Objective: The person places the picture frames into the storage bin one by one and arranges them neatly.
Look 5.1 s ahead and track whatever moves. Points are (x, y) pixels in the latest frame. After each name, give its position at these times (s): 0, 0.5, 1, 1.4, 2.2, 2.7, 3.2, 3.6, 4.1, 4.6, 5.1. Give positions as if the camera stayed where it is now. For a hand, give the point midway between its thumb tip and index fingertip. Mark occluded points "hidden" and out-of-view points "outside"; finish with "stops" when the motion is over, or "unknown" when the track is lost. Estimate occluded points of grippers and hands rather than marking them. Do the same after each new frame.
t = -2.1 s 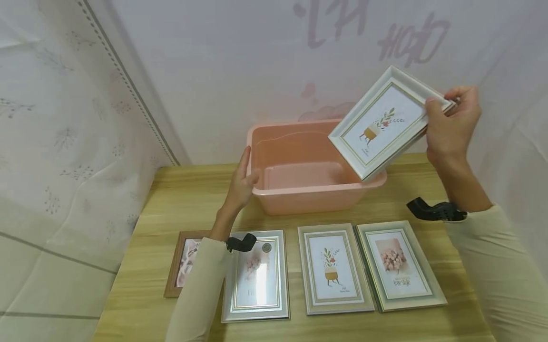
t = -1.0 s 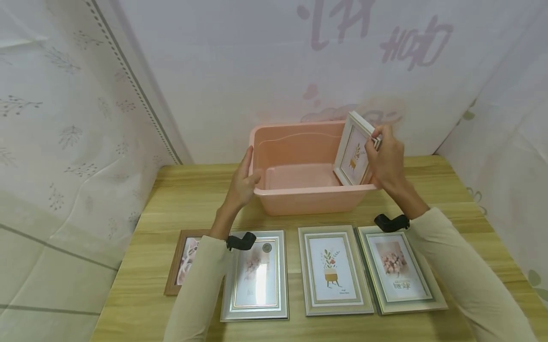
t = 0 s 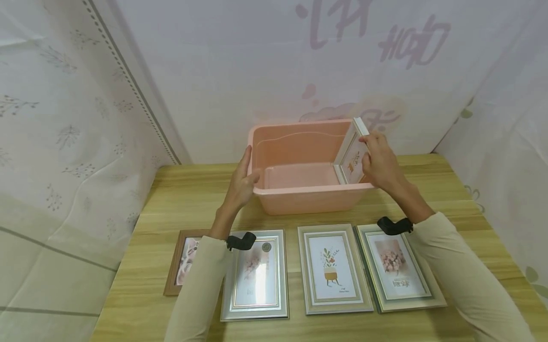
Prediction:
gold and green picture frame with flower print: (396, 266) (396, 266) (396, 266) (396, 266) (396, 265) (401, 257) (398, 241) (413, 216) (405, 167) (388, 117) (365, 111)
right hand: (360, 146) (369, 145) (388, 196) (395, 228) (400, 230) (400, 215) (408, 204) (438, 173) (463, 122) (449, 88) (407, 86)

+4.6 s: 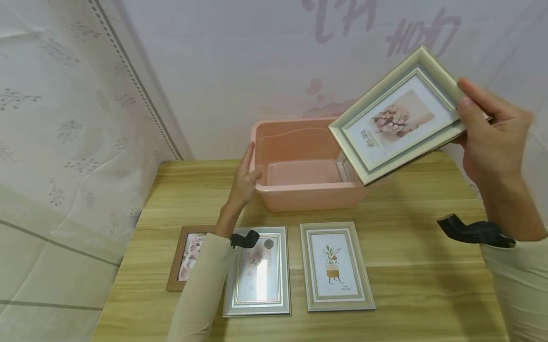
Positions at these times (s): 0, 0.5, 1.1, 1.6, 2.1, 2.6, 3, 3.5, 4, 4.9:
gold and green picture frame with flower print: (398, 119) (376, 112) (353, 132) (345, 144) (341, 148) (339, 150) (338, 150) (344, 153) (346, 154) (350, 154)
right hand: (460, 89) (417, 86) (374, 112) (352, 127) (340, 131) (340, 141) (335, 141) (347, 144) (349, 146) (356, 163)

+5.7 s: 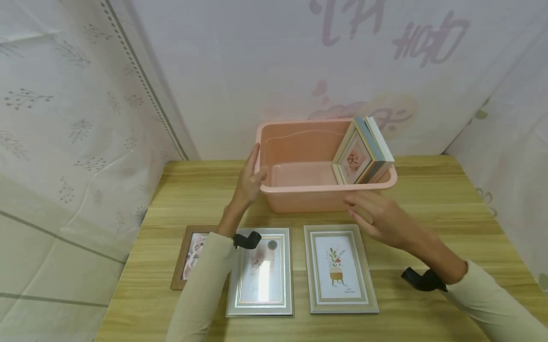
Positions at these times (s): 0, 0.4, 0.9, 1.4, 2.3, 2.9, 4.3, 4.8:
beige picture frame with plant print: (338, 268) (338, 268) (338, 268) (338, 269) (339, 266) (346, 266) (367, 140) (364, 114)
right hand: (342, 207) (339, 216) (341, 223) (339, 232) (338, 225) (345, 224) (419, 102) (404, 85)

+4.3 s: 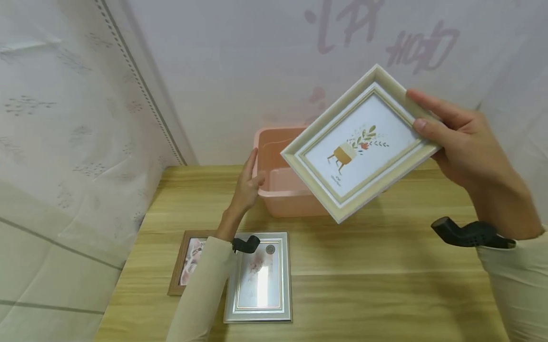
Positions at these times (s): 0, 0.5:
beige picture frame with plant print: (360, 144) (357, 119)
right hand: (411, 107) (396, 91)

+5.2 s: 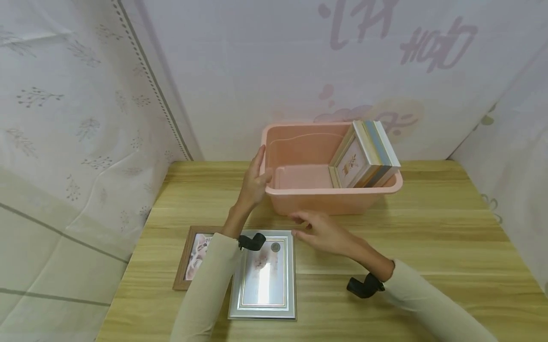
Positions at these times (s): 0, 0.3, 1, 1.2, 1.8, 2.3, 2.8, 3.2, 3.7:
silver picture frame with round sticker: (264, 274) (264, 274) (264, 275) (265, 275) (274, 275) (287, 269) (305, 257) (320, 246) (334, 242)
right hand: (285, 227) (283, 228) (277, 241) (279, 242) (288, 241) (300, 238) (313, 224) (325, 215) (344, 204)

